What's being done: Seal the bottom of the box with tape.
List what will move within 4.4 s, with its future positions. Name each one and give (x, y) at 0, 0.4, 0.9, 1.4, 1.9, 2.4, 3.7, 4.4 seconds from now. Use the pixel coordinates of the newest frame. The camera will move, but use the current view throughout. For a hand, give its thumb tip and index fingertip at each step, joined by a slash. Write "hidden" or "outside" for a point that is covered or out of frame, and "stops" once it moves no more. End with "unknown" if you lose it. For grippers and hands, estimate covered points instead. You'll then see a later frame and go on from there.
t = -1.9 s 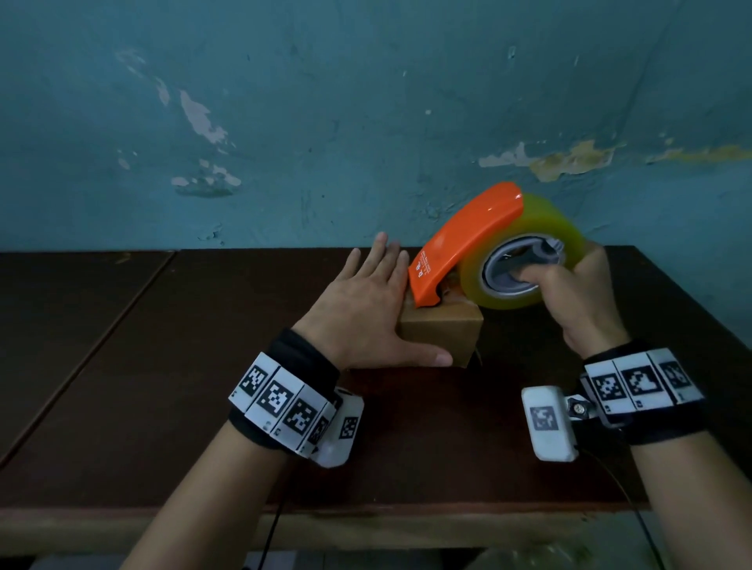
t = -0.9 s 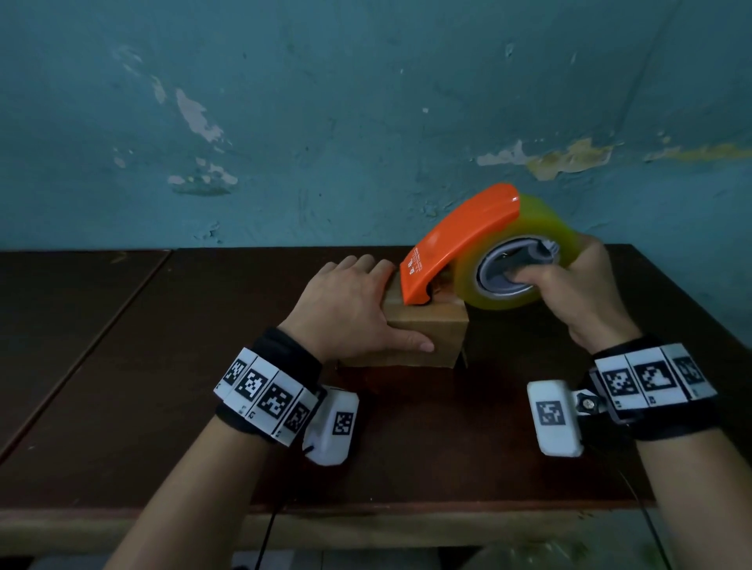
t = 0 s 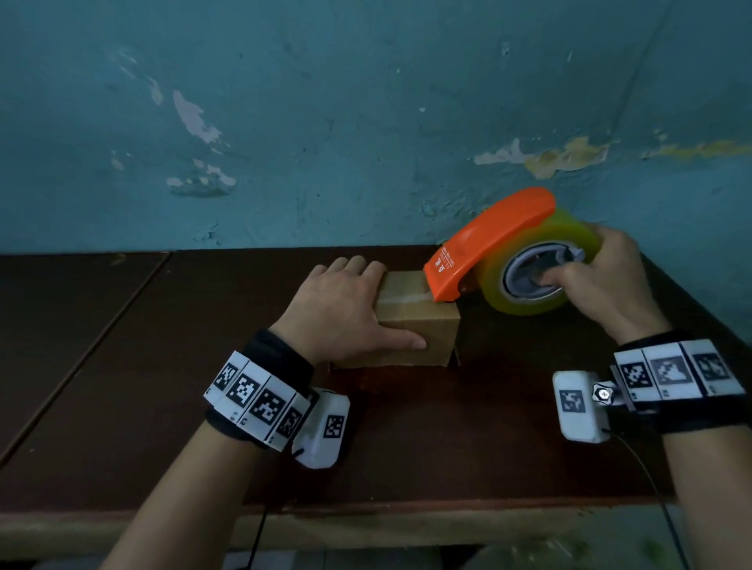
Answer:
small brown cardboard box: (397, 317) (409, 315) (398, 315) (371, 315) (364, 314) (365, 315) (356, 313) (354, 313)
orange tape dispenser with tape roll: (521, 253) (513, 252) (503, 256) (492, 263) (488, 266) (494, 258) (518, 268) (539, 273)
left hand: (423, 342)/(384, 273) (427, 330)/(413, 252) (444, 327)/(401, 275) (445, 328)/(393, 289) (438, 322)/(391, 286) (437, 324)/(391, 290) (438, 325)/(409, 271) (433, 323)/(409, 266)
right hand: (533, 276)/(541, 252) (530, 278)/(534, 251) (521, 279)/(523, 255) (509, 289)/(513, 270) (487, 290)/(489, 260) (503, 295)/(507, 259) (526, 303)/(535, 269) (547, 308)/(553, 269)

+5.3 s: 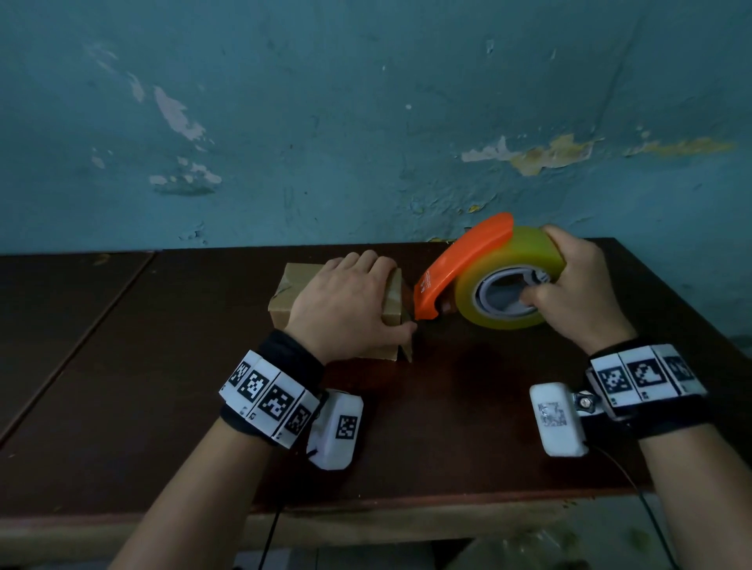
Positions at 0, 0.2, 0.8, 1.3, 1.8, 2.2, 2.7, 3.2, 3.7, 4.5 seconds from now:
orange tape dispenser with tape roll: (496, 273) (512, 286) (520, 264) (524, 276) (515, 277) stops
left hand: (418, 324)/(394, 265) (415, 322)/(392, 263) (414, 323)/(391, 263) (415, 323)/(392, 262) (415, 324)/(392, 262) (413, 324)/(387, 268) (413, 325)/(388, 270) (411, 329)/(387, 273) (412, 332)/(388, 271) (400, 306)/(381, 282)
right hand: (522, 295)/(523, 268) (546, 296)/(536, 275) (517, 282)/(535, 263) (528, 271)/(554, 281) (523, 245)/(527, 233) (408, 272)/(401, 307) (398, 295)/(405, 314) (392, 300)/(396, 319) stops

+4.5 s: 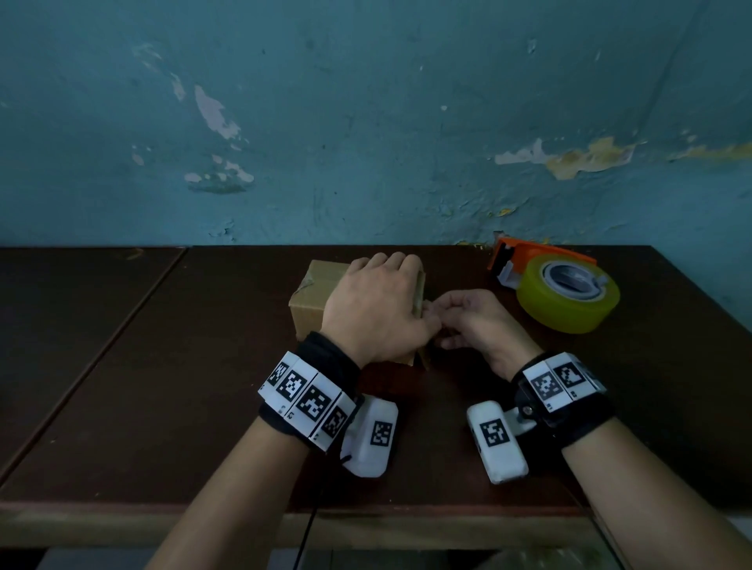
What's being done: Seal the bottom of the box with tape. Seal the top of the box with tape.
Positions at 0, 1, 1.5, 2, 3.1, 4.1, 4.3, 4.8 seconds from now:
small brown cardboard box: (357, 310) (373, 298) (400, 302) (421, 308) stops
orange tape dispenser with tape roll: (558, 284) (558, 284) (558, 284) (555, 287) (503, 230) (492, 244) (523, 237) (544, 248)
left hand: (434, 309)/(412, 284) (400, 317)/(422, 263) (412, 326)/(427, 266) (437, 303)/(423, 230) (405, 211)/(423, 262) (381, 281)/(383, 281) (367, 282)/(352, 274) (362, 250)/(339, 265)
right hand: (426, 307)/(426, 318) (437, 284)/(433, 305) (593, 248)/(625, 240) (573, 293)/(579, 277) (526, 261)/(530, 213) (516, 272)/(525, 191) (546, 268)/(558, 183) (549, 263)/(555, 191)

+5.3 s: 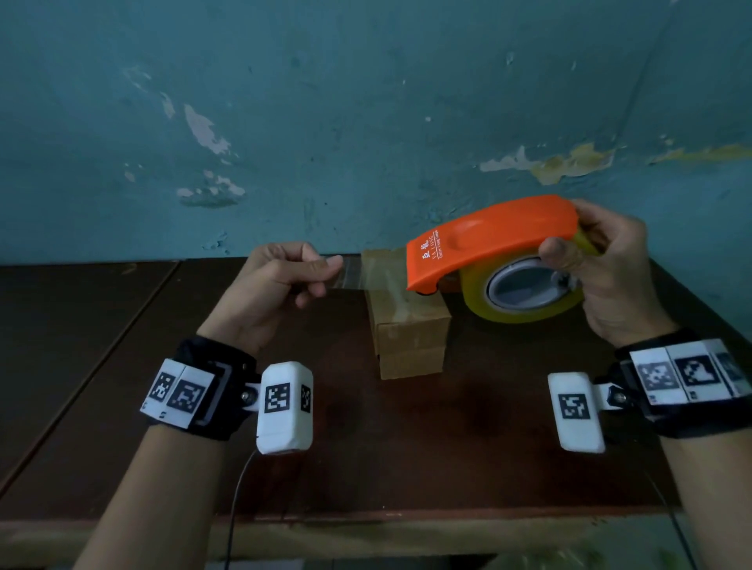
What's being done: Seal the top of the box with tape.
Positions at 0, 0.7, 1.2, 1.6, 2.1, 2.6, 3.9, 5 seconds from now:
orange tape dispenser with tape roll: (509, 259) (521, 261) (527, 276) (521, 273) (567, 274) (567, 274) (532, 272) (527, 316)
strip of clear tape: (372, 271) (370, 271) (368, 275) (360, 269) (370, 273) (359, 270) (366, 249) (378, 256)
left hand: (340, 261)/(318, 279) (327, 263)/(309, 274) (314, 264)/(296, 278) (300, 258)/(284, 273) (286, 259)/(271, 277) (310, 230)/(287, 244) (354, 214)/(324, 233) (370, 232)/(341, 255)
right hand: (557, 239)/(539, 200) (558, 235)/(547, 210) (564, 242)/(542, 222) (552, 287)/(536, 218) (604, 274)/(573, 218) (587, 313)/(554, 229) (525, 303)/(544, 262) (501, 358)/(509, 274)

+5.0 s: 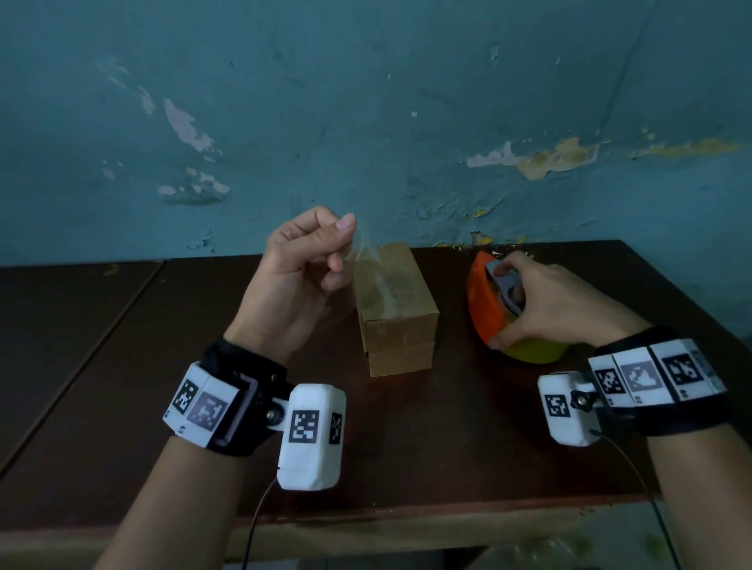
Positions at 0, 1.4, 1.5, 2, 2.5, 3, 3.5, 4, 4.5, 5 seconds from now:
orange tape dispenser with tape roll: (512, 309) (536, 307) stops
strip of clear tape: (362, 251) (386, 273) (375, 276) (399, 276) (411, 288) (411, 297) (411, 295) (401, 311) (396, 316) (394, 317)
left hand: (353, 227)/(324, 251) (347, 209)/(329, 238) (324, 210)/(292, 234) (333, 252)/(317, 274) (357, 290)/(343, 303) (361, 299)/(349, 312) (355, 300)/(341, 313) (349, 319)/(336, 329) (360, 326)/(351, 339) (352, 331)/(341, 319)
right hand: (487, 351)/(495, 268) (416, 312)/(409, 307) (431, 304)/(425, 300) (468, 276)/(463, 278) (471, 266)/(472, 265) (465, 282)/(473, 262) (472, 279)/(472, 260) (456, 297)/(457, 276) (434, 315)/(434, 281) (428, 319)/(437, 281)

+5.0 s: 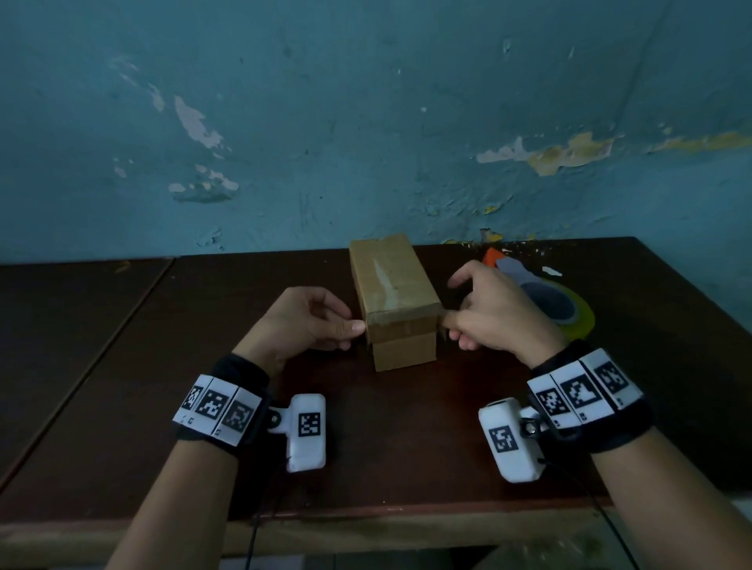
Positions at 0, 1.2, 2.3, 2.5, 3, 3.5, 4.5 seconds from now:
left hand: (362, 328)/(351, 317) (356, 270)/(362, 251) (387, 328)/(400, 285) (381, 333)/(399, 286) (354, 317)/(379, 285) (366, 330)/(381, 283) (358, 345)/(388, 279)
right hand: (438, 317)/(448, 279) (427, 276)/(423, 256) (419, 319)/(413, 279) stops

